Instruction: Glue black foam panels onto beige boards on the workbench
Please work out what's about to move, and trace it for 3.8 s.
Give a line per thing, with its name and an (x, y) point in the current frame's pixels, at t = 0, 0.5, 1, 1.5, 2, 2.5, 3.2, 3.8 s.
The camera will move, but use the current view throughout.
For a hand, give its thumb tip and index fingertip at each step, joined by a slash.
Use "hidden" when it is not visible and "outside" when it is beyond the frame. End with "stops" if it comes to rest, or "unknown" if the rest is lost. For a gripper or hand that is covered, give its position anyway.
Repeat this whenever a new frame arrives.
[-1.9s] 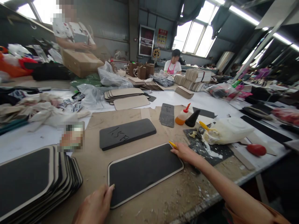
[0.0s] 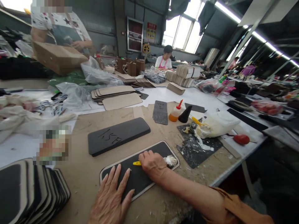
black foam panel on beige board: (139, 171) (140, 169) (140, 174) (145, 174) (133, 187) (118, 202) (123, 201) (122, 201)
yellow-handled glue brush: (152, 162) (182, 155) (176, 155) (177, 152) (172, 148) (163, 157) (166, 154) (163, 156)
left hand: (129, 190)/(128, 170) (130, 190)/(128, 170) (92, 193)/(94, 180) (103, 188)/(108, 190) unknown
right hand: (144, 157)/(143, 158) (175, 151)/(173, 152) (176, 157)/(176, 159) (175, 153)/(174, 157) (173, 152)/(173, 154) (159, 153)/(156, 154) (158, 159)/(163, 163) (159, 160)/(163, 165)

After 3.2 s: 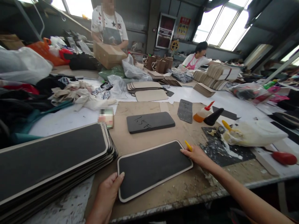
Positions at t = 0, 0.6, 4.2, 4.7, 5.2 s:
black foam panel on beige board: (155, 169) (155, 170) (106, 141) stops
yellow-handled glue brush: (190, 147) (187, 149) (216, 166) (221, 166) (209, 152)
right hand: (181, 150)/(185, 155) (182, 151)/(186, 157) (221, 143)/(222, 149) (234, 145)/(234, 151) (220, 137)/(213, 139)

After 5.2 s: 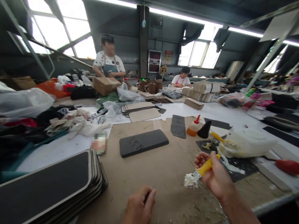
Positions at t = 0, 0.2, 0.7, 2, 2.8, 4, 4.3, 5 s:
yellow-handled glue brush: (202, 170) (184, 157) (168, 135) (157, 161) (168, 171) (194, 158) (194, 162) (214, 155)
stack of marked black foam panels: (144, 142) (144, 142) (143, 141) (155, 170) (152, 169) (162, 170) (160, 173) (146, 164)
left hand: (153, 190)/(155, 199) (134, 161)/(130, 153) (128, 146)/(120, 144) (137, 193)/(142, 188) (137, 194)/(141, 188) unknown
right hand: (209, 151)/(202, 153) (185, 137)/(185, 146) (162, 136)/(167, 138) (158, 148)/(157, 157) (163, 167)/(166, 172) (187, 160)/(190, 164) (187, 162)/(191, 167) (204, 153)/(205, 162)

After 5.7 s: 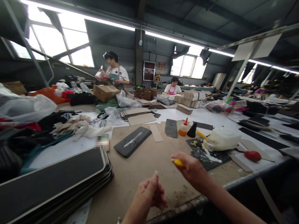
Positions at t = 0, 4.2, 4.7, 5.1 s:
yellow-handled glue brush: (178, 162) hidden (127, 140) (128, 142)
stack of beige boards: (135, 113) (149, 105) (153, 116) (155, 159)
right hand: (176, 159)/(173, 159) (152, 105)/(151, 105) (159, 116)/(159, 116) (164, 154)/(158, 151)

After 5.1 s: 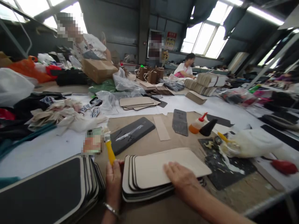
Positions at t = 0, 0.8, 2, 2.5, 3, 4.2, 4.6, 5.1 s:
yellow-handled glue brush: (125, 146) (127, 155) (191, 211) (216, 216) (165, 181) (210, 194) (226, 193) outside
stack of beige boards: (161, 173) (163, 180) (164, 187) stops
right hand: (176, 169)/(166, 161) (194, 160)/(190, 154) (199, 222)/(187, 211) (215, 215)/(206, 203) (169, 179)/(167, 172) (217, 193)/(211, 187) (220, 195)/(213, 186) outside

